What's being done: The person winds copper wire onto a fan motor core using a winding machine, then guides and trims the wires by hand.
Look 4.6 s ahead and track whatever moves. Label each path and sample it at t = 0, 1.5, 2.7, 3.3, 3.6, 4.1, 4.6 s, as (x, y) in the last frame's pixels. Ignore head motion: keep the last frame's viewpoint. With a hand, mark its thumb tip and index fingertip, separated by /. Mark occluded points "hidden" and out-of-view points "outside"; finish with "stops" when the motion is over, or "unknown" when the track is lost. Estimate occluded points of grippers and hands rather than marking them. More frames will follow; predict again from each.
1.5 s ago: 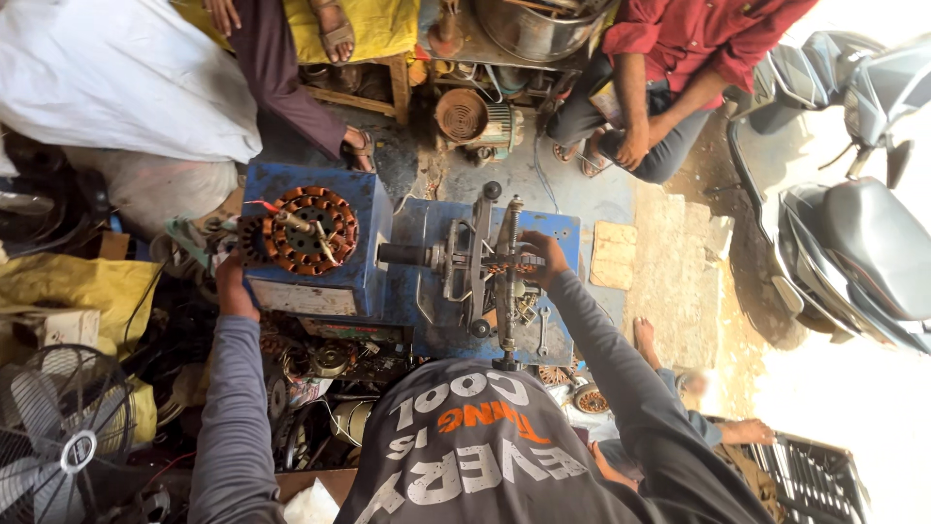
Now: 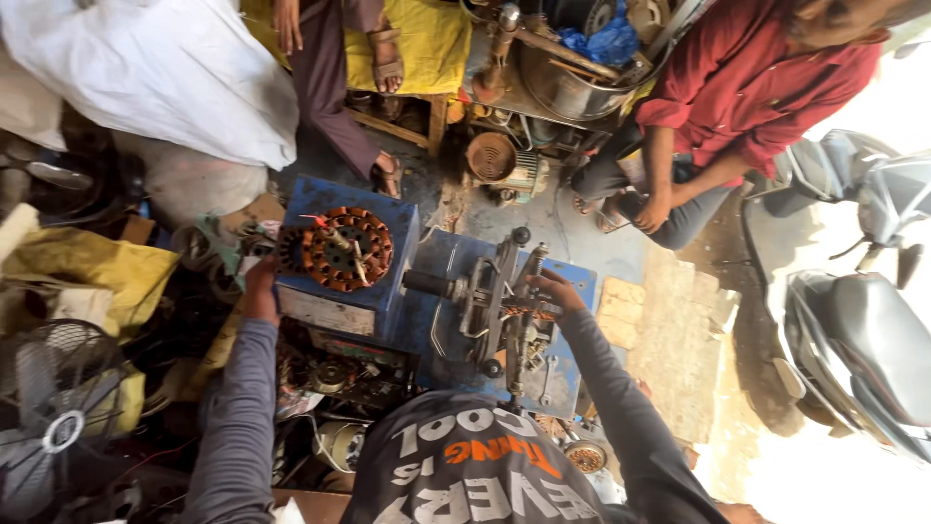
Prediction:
left hand: (266, 253)/(277, 247) (262, 253)/(252, 243) (516, 270)/(518, 272) (544, 268)/(539, 277) (546, 279)/(542, 279) (541, 275)/(543, 260) (525, 310)/(523, 306)
right hand: (531, 279)/(528, 267) (506, 322)/(538, 307) (559, 305)/(563, 292) (538, 304)/(573, 284) (537, 308)/(570, 283) (549, 313)/(548, 291) (564, 306)/(544, 291)

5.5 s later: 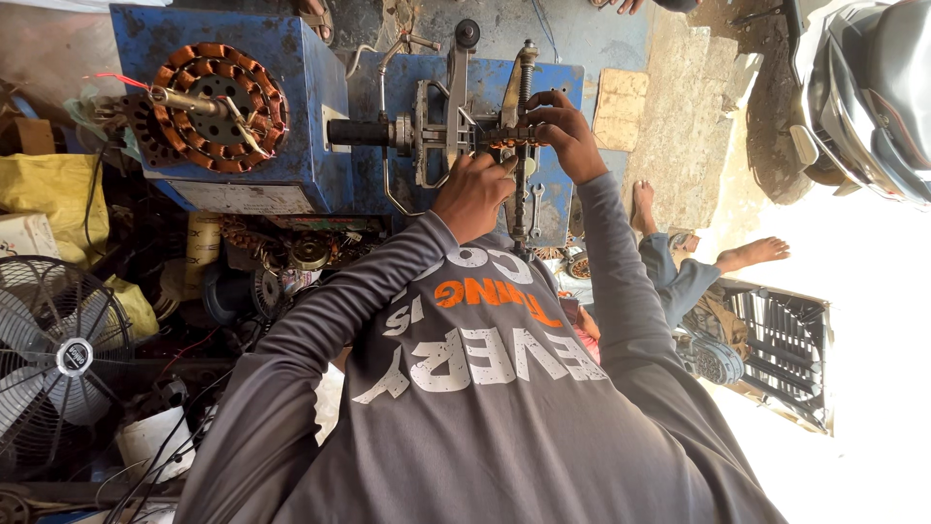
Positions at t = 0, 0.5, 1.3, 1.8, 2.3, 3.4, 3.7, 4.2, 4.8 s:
left hand: (493, 196)/(501, 196) (494, 175)/(498, 168) (538, 108)/(525, 85) (518, 64)/(508, 69) (529, 22)/(510, 24) (543, 60)/(538, 35) (541, 48)/(538, 39) (526, 85)/(518, 86) (531, 102)/(528, 104)
right hand: (542, 134)/(522, 126) (521, 169)/(522, 153) (534, 149)/(532, 147) (535, 147)/(531, 145) (552, 67)/(546, 64) (567, 28)/(563, 47) (561, 30)/(557, 47) (545, 47)/(539, 53) (553, 48)/(536, 52)

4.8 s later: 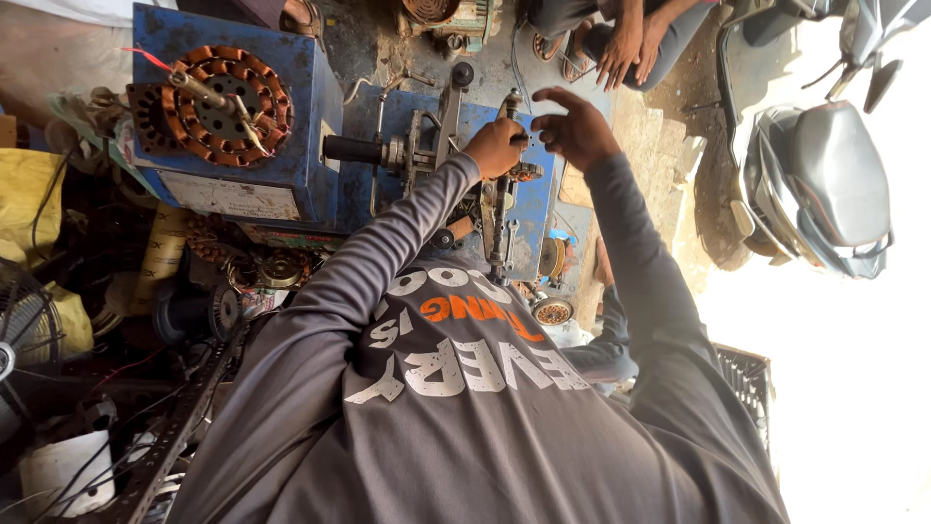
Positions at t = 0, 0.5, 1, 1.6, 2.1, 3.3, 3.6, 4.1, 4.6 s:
right hand: (548, 99)/(532, 102) (567, 106)/(538, 102) (552, 117)/(534, 111) (557, 123)/(540, 108) (557, 117)/(536, 114) (594, 100)/(558, 100) (574, 106)/(544, 100) (529, 150)/(527, 137) (532, 148)/(537, 143)

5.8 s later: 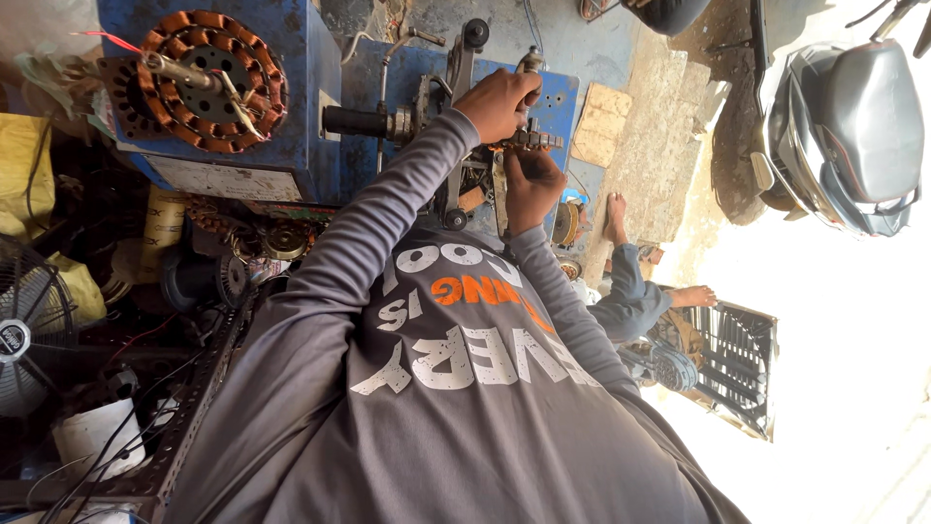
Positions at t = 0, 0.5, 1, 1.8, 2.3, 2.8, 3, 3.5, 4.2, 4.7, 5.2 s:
small copper-wound stator core with shaft: (525, 140) (525, 140) (526, 132) (515, 174) (394, 261) (399, 263) (396, 269) (400, 263) (407, 257) (405, 252) (384, 262)
left hand: (521, 117)/(522, 104) (528, 112)/(524, 101) (508, 128)/(514, 103) (457, 184)/(463, 149) (333, 239)/(400, 213) (344, 234)/(412, 224) (343, 238)/(410, 231) (346, 235)/(415, 223) (360, 230)/(424, 224) (360, 225)/(420, 221) (340, 238)/(377, 238)
right hand: (510, 152)/(513, 160) (524, 159)/(525, 168) (517, 164)/(507, 179) (540, 209)/(551, 220) (427, 314)/(420, 291) (414, 309)/(399, 280) (426, 289)/(419, 265) (432, 287)/(429, 250) (447, 292)/(443, 250) (438, 299)/(432, 258) (389, 286)/(385, 272)

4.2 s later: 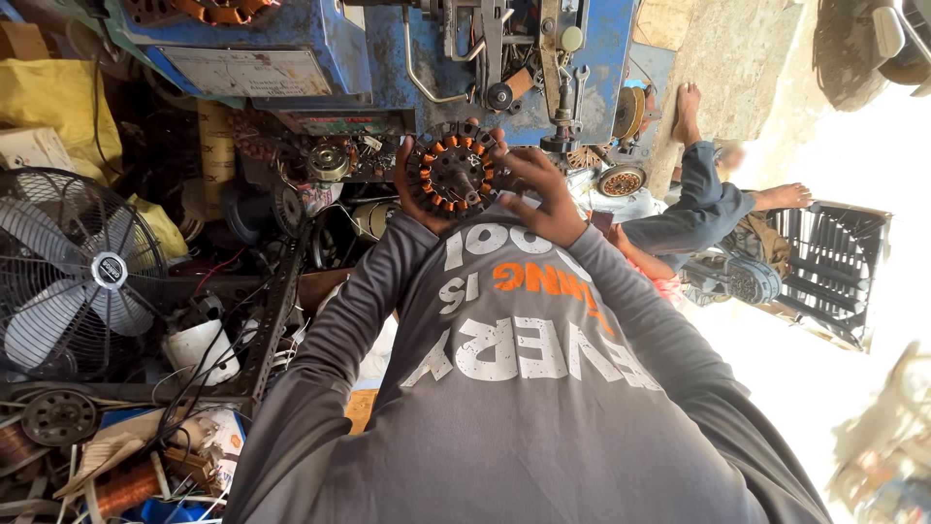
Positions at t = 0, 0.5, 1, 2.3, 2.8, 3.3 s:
small copper-wound stator core with shaft: (455, 170) (453, 165) (431, 180) (394, 133) (400, 146) (400, 146)
left hand: (404, 137)/(473, 125) (403, 131)/(468, 123) (383, 154)/(422, 151) (351, 242)/(357, 242) (391, 213)/(387, 210) (388, 213)/(381, 208)
right hand: (502, 200)/(496, 153) (493, 208)/(484, 163) (439, 199)/(434, 184) (374, 135)/(380, 114) (565, 145)/(575, 140) (588, 132)/(594, 143)

